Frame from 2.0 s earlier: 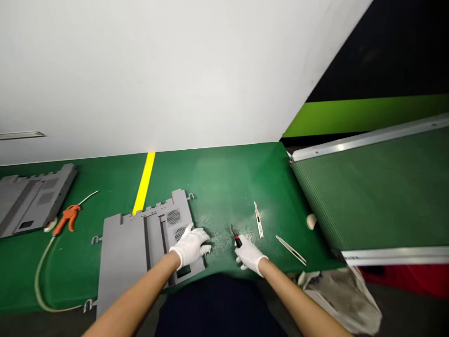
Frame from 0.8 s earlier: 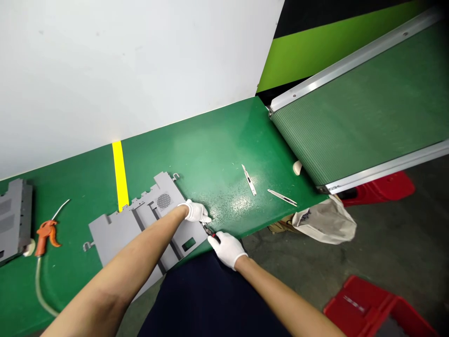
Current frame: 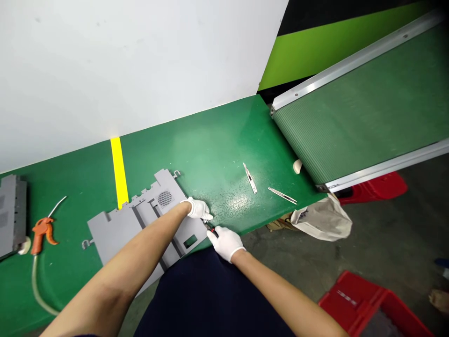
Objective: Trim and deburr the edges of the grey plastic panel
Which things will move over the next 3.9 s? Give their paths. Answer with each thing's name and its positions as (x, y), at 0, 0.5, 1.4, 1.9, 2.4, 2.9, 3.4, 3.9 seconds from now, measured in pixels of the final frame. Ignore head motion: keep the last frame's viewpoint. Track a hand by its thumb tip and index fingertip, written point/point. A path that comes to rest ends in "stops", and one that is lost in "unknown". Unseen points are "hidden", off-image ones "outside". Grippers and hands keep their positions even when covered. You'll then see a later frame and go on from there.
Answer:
black-handled cutting pliers: (212, 230) (211, 227) (211, 227) (208, 211) (178, 187) (178, 186) stops
left hand: (214, 219)/(203, 220) (214, 218)/(203, 219) (211, 216)/(204, 215) (153, 187)/(150, 187) (147, 174)/(151, 172) (155, 174)/(159, 174) (155, 175)/(159, 175) (180, 177)/(175, 179)
right hand: (209, 232)/(216, 236) (208, 230)/(217, 236) (208, 229)/(218, 234) (206, 211)/(214, 220) (174, 186)/(185, 194) (175, 186)/(185, 196) (172, 183)/(183, 193) (172, 182)/(182, 191)

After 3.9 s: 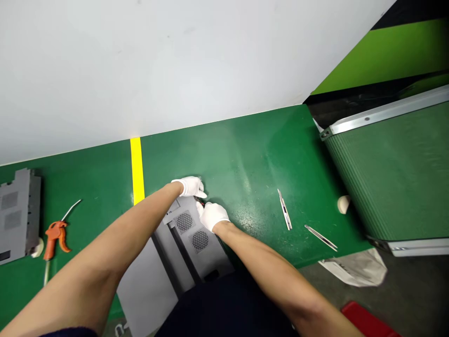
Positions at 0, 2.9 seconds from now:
black-handled cutting pliers: (201, 202) (273, 243)
right hand: (198, 203)/(206, 211) (277, 263)/(270, 252)

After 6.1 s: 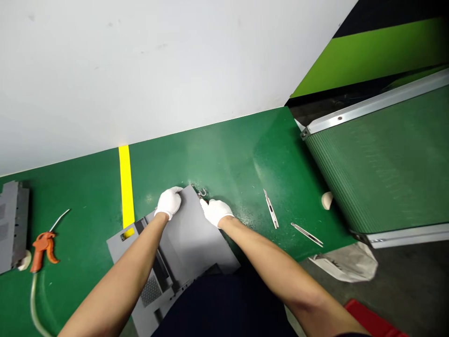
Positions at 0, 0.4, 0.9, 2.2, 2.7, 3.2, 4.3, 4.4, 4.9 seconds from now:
grey plastic panel: (173, 255) (174, 253) (175, 251) hidden hidden outside outside stops
black-handled cutting pliers: (205, 199) (205, 200) (208, 200) (234, 203) stops
slim utility knife: (272, 210) (272, 210) (272, 210) (272, 210) (272, 210) hidden outside outside outside
left hand: (175, 195)/(183, 190) (211, 197)/(204, 195) (211, 195)/(203, 197) unknown

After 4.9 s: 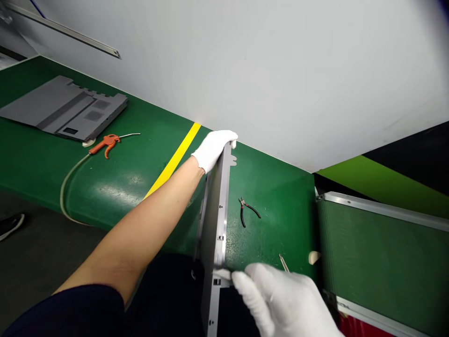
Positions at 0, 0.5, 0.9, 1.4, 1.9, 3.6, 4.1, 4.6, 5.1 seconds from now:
grey plastic panel: (215, 236) (215, 233) (216, 224) (216, 224) (216, 224) (212, 230) (218, 228) (218, 226) (219, 224)
slim utility knife: (230, 275) (261, 179) (234, 149) (234, 151) (244, 152) (236, 180) (226, 261) (229, 268) (228, 296)
left hand: (235, 137)/(231, 148) (239, 131)/(232, 148) (235, 123)/(231, 143) stops
right hand: (235, 274)/(259, 300) (261, 176)/(261, 197) (231, 143)/(246, 161) (230, 149)/(248, 161) (246, 149)/(256, 171) (211, 190)/(214, 183) (231, 262)/(246, 280) (241, 279)/(259, 286) (234, 297)/(255, 307)

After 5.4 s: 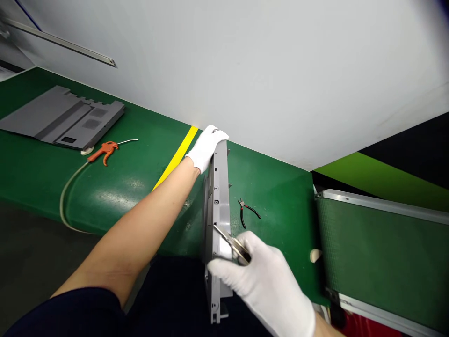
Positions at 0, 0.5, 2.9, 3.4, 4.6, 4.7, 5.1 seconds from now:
grey plastic panel: (218, 227) hidden (216, 221) (230, 221) (250, 234) (239, 230) (245, 226)
slim utility knife: (233, 244) (233, 157) (280, 206) (284, 213) (284, 201) (282, 207) (299, 198)
right hand: (215, 268)/(239, 270) (234, 156)/(246, 176) (286, 183)/(262, 198) (279, 193)/(271, 213) (272, 192)/(264, 205) (285, 192)/(259, 203) (299, 173)/(276, 188)

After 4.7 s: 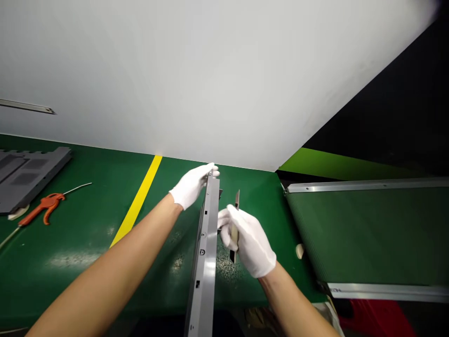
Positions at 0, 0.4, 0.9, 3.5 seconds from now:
grey plastic panel: (204, 260) (207, 255) (213, 251) (177, 253)
slim utility knife: (235, 223) (250, 208) (228, 189) (265, 227)
left hand: (213, 164)/(218, 169) (218, 165)/(213, 177) (220, 164)/(214, 177) (79, 208)/(105, 200)
right hand: (230, 208)/(217, 224) (240, 186)/(233, 203) (224, 185)/(236, 200) (243, 219)/(266, 257)

